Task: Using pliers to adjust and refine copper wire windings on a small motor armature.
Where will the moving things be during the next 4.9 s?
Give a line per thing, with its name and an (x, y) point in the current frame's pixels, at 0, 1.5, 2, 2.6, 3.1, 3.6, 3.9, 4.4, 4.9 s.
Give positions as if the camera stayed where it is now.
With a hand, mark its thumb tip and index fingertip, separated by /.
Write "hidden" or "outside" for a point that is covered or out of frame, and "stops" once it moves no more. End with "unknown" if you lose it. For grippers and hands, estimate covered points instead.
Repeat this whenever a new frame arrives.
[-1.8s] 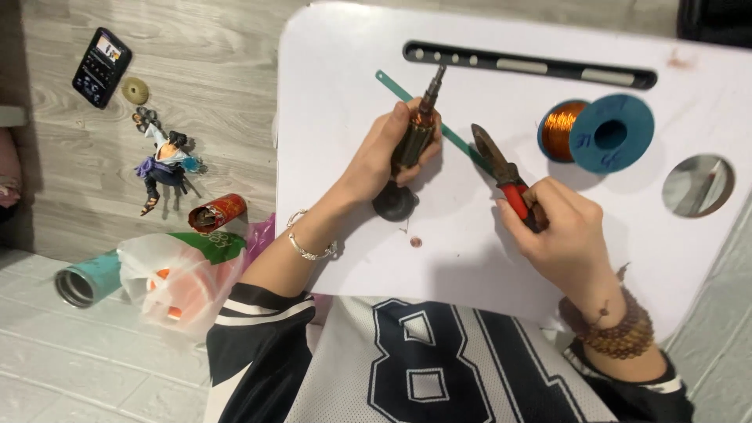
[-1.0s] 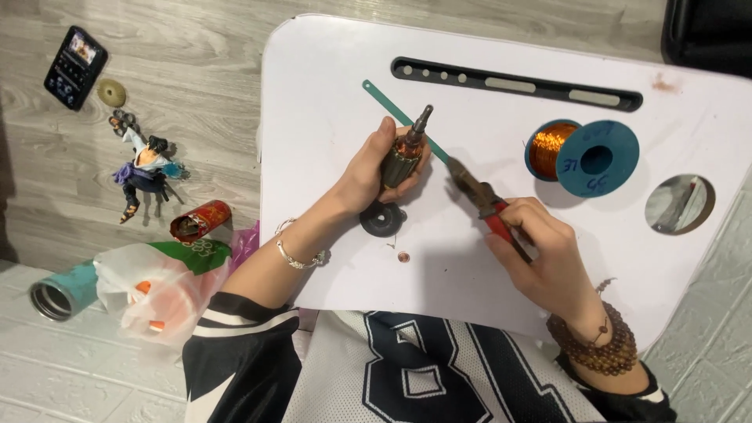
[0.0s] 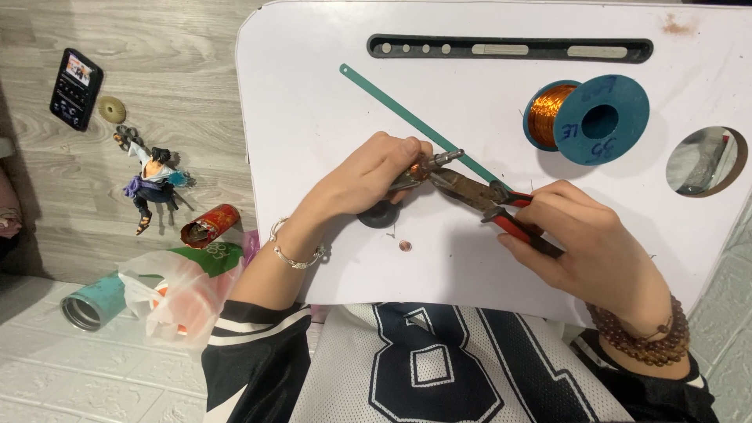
small motor armature with copper windings: (415, 173) (428, 147) (427, 146) (436, 157) (429, 150) (420, 145) (421, 145) (422, 135) (418, 135)
red-handled cutting pliers: (493, 203) (507, 193) (508, 196) (508, 206) (500, 195) (493, 186) (495, 188) (499, 182) (494, 180)
left hand: (419, 139)/(412, 189) (440, 168)/(443, 139) (437, 164)/(439, 131) (441, 172)/(443, 144) (460, 188)/(434, 134) (452, 175)/(424, 130) (452, 175)/(424, 132) (426, 153)/(428, 108) (425, 151)/(424, 114)
right hand: (503, 235)/(515, 226) (506, 223)/(528, 223) (507, 222)/(527, 222) (506, 225)/(541, 240) (501, 221)/(522, 219) (487, 210)/(523, 212) (496, 207)/(521, 184) (493, 211)/(524, 223) (491, 215)/(527, 217)

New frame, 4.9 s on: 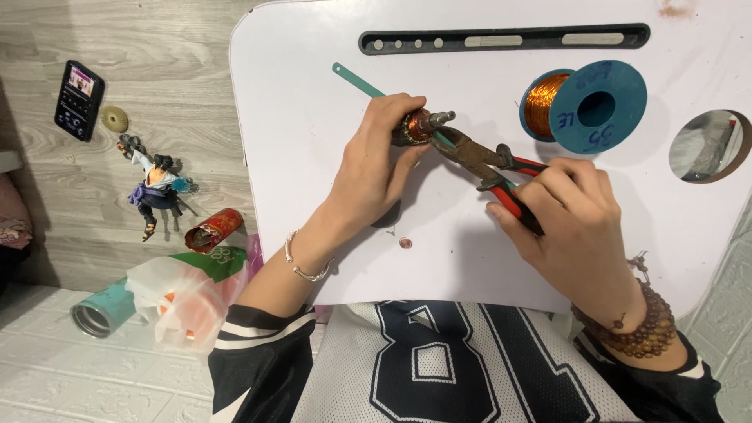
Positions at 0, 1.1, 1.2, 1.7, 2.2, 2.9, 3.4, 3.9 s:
small motor armature with copper windings: (412, 126) (433, 139) (436, 141) (438, 143) (425, 135) (412, 147) (399, 149) (405, 144)
red-handled cutting pliers: (492, 168) (507, 185) (507, 188) (505, 191) (511, 190) (506, 190) (521, 185) (500, 196)
left hand: (421, 142)/(418, 103) (432, 150)/(436, 113) (434, 152)/(438, 116) (438, 158)/(444, 119) (434, 155)/(435, 105) (412, 167)/(433, 117) (416, 174)/(424, 123) (431, 171)/(419, 106)
right hand: (490, 204)/(527, 205) (513, 208)/(534, 175) (511, 209)/(519, 160) (509, 209)/(513, 155) (509, 206)/(502, 169) (494, 198)/(492, 150) (504, 193)/(533, 192) (487, 212)/(517, 215)

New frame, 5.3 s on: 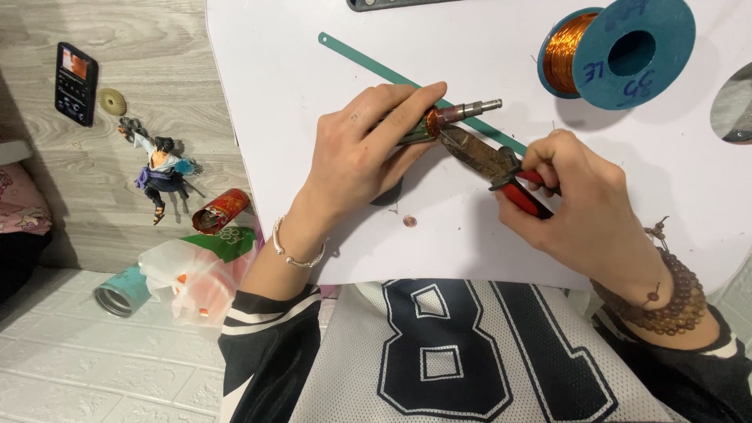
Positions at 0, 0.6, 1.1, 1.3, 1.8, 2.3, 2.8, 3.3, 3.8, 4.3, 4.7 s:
small motor armature with copper windings: (427, 125) (440, 135) (419, 135) (404, 127) (394, 137) (387, 138) (384, 132) (360, 99) (375, 100) (399, 105) (406, 109)
red-handled cutting pliers: (503, 170) (515, 180) (500, 181) (509, 181) (512, 164) (493, 167) (458, 175) (486, 161) (479, 173) (486, 155) (486, 159)
left hand: (432, 134)/(435, 88) (467, 160)/(452, 99) (450, 163)/(434, 96) (437, 150)/(424, 83) (426, 162)/(426, 92) (417, 159)/(426, 98) (409, 149)/(417, 94) (396, 122)/(375, 55) (408, 144)/(391, 62) (441, 157)/(415, 75) (441, 148)/(418, 88)
right hand: (507, 193)/(532, 177) (509, 198)/(500, 152) (492, 200)/(484, 162) (489, 192)/(488, 157) (494, 175)/(498, 188) (480, 178)/(478, 135) (460, 178)/(460, 145) (483, 182)/(518, 191) (485, 210)/(491, 197) (484, 197)/(504, 181) (487, 199)/(503, 180)

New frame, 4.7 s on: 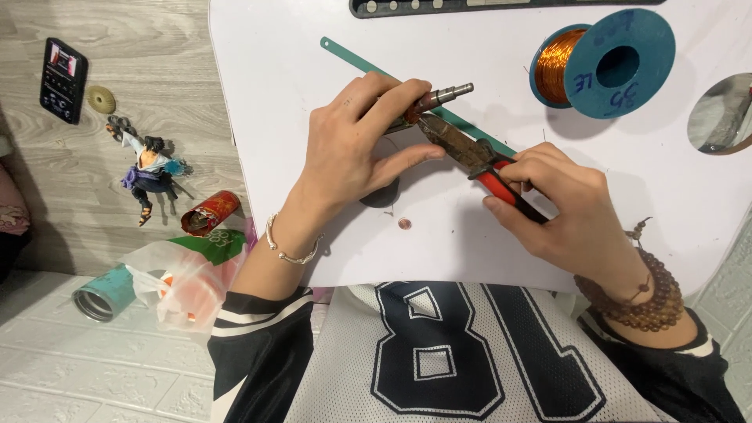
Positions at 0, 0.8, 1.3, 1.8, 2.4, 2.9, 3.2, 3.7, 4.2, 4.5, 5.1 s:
small motor armature with copper windings: (410, 109) (400, 113) (402, 116) (410, 121) (417, 125) (399, 127) (381, 108) (413, 127) (424, 141) (421, 130) (388, 109)
red-handled cutting pliers: (484, 161) (470, 173) (471, 175) (476, 180) (484, 183) (491, 174) (488, 182) (479, 217) (472, 221) (476, 207) (471, 173)
left hand: (443, 148)/(422, 89) (452, 171)/(408, 101) (455, 176)/(413, 100) (458, 177)/(420, 105) (466, 182)/(429, 112) (424, 142)/(422, 104) (398, 131)/(401, 79) (429, 137)/(439, 106) (420, 140)/(447, 121) (427, 137)/(442, 107) (422, 151)/(403, 80)
right hand: (485, 199)/(500, 181) (477, 201)/(485, 201) (476, 198)/(488, 202) (475, 194)/(497, 193) (469, 196)/(474, 164) (474, 189)/(511, 199) (489, 191)/(472, 201) (484, 219)/(470, 254) (475, 224)/(474, 260) (468, 215)/(475, 249) (481, 204)/(500, 215)

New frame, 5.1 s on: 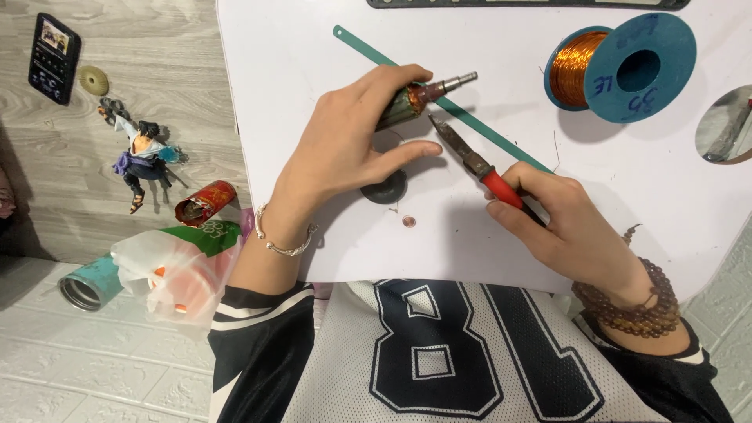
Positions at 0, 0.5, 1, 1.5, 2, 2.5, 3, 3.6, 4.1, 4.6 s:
small motor armature with copper windings: (407, 103) (414, 111) (415, 105) (428, 132) (422, 147) (421, 164) (419, 158) (415, 163) (417, 176) (414, 186)
red-handled cutting pliers: (484, 173) (481, 173) (489, 164) (474, 165) (469, 175) (472, 182) (471, 180) (475, 179) (481, 189) (484, 195)
green hacksaw blade: (441, 101) (441, 101) (441, 101) (469, 100) stops
left hand: (439, 148)/(424, 74) (452, 153)/(417, 82) (460, 171)/(417, 76) (466, 200)/(432, 116) (466, 188)/(427, 141) (462, 194)/(453, 135) (459, 192)/(464, 132) (456, 197)/(458, 159) (457, 211)/(462, 175) (458, 218)/(460, 186)
right hand: (493, 204)/(511, 216) (488, 211)/(502, 214) (490, 225)/(499, 199) (469, 235)/(486, 200) (470, 234)/(483, 206) (477, 227)/(490, 207) (477, 238)/(491, 214) (491, 237)/(499, 210) (505, 242)/(513, 221) (507, 238)/(510, 217)

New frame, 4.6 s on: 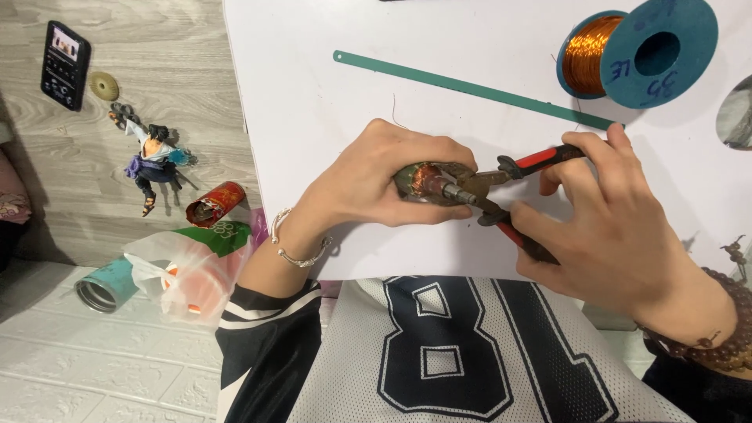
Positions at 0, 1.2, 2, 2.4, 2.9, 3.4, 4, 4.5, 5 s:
small motor armature with copper windings: (425, 182) (425, 172) (421, 149) (427, 143) (444, 122) (434, 117) (446, 123) (445, 133) (445, 141)
red-handled cutting pliers: (496, 190) (497, 185) (527, 168) (531, 164) (527, 186) (520, 169) (500, 161) (491, 167) (491, 169)
left hand: (472, 213)/(473, 181) (476, 206)/(478, 169) (470, 196)/(443, 140) (444, 167)/(437, 130) (438, 150)/(465, 103) (427, 142)/(458, 100) (476, 180)/(459, 106) (482, 178)/(454, 121) (479, 173)/(477, 112)
right hand: (521, 233)/(524, 212) (516, 218)/(520, 147) (542, 175)/(521, 147) (542, 180)/(528, 127) (528, 221)/(558, 228) (526, 220)/(541, 211) (501, 220)/(527, 203) (486, 219)/(520, 205) (491, 219)/(515, 203)

